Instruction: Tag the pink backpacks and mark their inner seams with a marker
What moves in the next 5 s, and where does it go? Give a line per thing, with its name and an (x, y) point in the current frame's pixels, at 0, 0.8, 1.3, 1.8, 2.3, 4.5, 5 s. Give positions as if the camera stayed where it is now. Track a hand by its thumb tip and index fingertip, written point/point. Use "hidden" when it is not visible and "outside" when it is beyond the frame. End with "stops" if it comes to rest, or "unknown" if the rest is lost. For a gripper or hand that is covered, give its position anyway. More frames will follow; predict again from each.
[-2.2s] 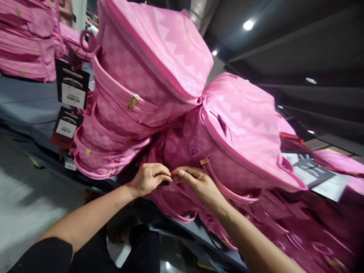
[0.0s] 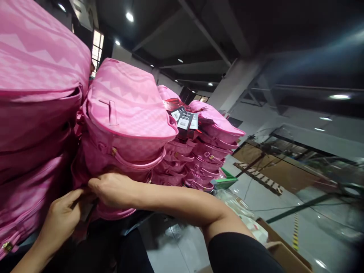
left hand: (91, 195)/(92, 197) (92, 194)/(90, 193) (98, 192)/(95, 194) (95, 193)/(96, 192) (96, 194)/(101, 191) (196, 105)/(196, 106) unknown
right hand: (96, 192)/(94, 193) (97, 192)/(98, 190) (100, 191)/(102, 191) (98, 190)/(99, 191) (100, 188)/(97, 183) (202, 107)/(203, 109) unknown

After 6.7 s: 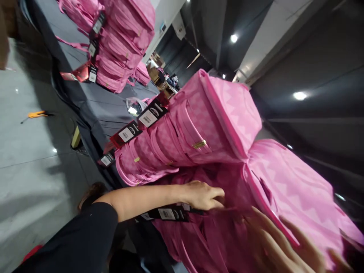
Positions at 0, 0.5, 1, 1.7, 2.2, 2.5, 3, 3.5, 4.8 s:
black and red hang tag set: (191, 208) (194, 205) (208, 212) (212, 206) (201, 213) (206, 210) (205, 211) (201, 223) (241, 249)
left hand: (223, 209)/(224, 203) (198, 216)/(212, 207) (213, 205)/(219, 209) (222, 194)/(226, 194) (225, 206)/(227, 209) (224, 207)/(228, 212) (223, 213)/(216, 209) (222, 214)/(217, 216) (232, 224)/(227, 216)

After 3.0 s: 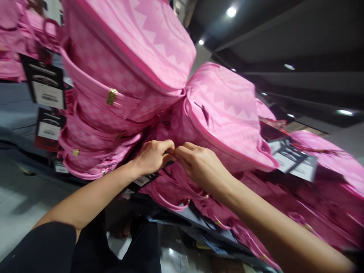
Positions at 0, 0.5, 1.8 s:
black and red hang tag set: (168, 162) (168, 173) (190, 180)
left hand: (177, 157)/(173, 156) (176, 157)/(174, 161) (183, 162)/(181, 157)
right hand: (181, 157)/(177, 160) (178, 156)/(180, 163) (193, 157)/(191, 153)

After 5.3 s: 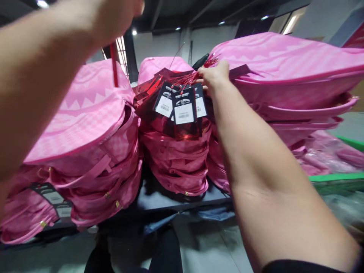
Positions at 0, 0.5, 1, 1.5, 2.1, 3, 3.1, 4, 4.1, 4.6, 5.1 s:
black and red hang tag set: (114, 64) (147, 237) (148, 223) (148, 215) (153, 213) (175, 215) (169, 211) (160, 203) (159, 203) (161, 206) (162, 208)
left hand: (160, 65)/(157, 68) (152, 204)/(159, 203) (152, 194)/(158, 189) (155, 192)/(164, 190) (164, 193)/(171, 193) (170, 206)/(172, 199) (166, 200)/(169, 198) (161, 187)/(163, 188) (162, 188)/(164, 189) (164, 193)/(169, 195) (166, 195)/(169, 197)

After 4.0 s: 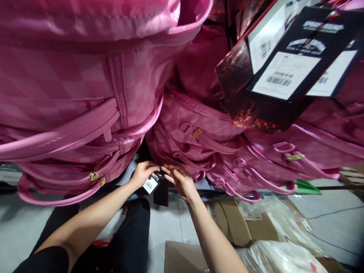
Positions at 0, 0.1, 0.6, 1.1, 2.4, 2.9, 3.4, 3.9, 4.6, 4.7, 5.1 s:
black and red hang tag set: (152, 184) (152, 184) (153, 186) (152, 188) (154, 190) (163, 191) (158, 189) (155, 190) (158, 187) stops
left hand: (158, 167)/(159, 167) (159, 168)/(160, 168) (159, 174)/(163, 176) (160, 175)/(161, 178) (161, 177)/(160, 178) (158, 178)/(159, 180) (160, 177)/(161, 180) (162, 178)/(159, 182) stops
right hand: (173, 169)/(169, 166) (172, 169)/(167, 170) (165, 174)/(162, 177) (166, 177)/(162, 179) (163, 176)/(162, 174) (162, 176)/(162, 174) (164, 174)/(165, 173) (164, 174)/(165, 173) (165, 176)/(165, 177) stops

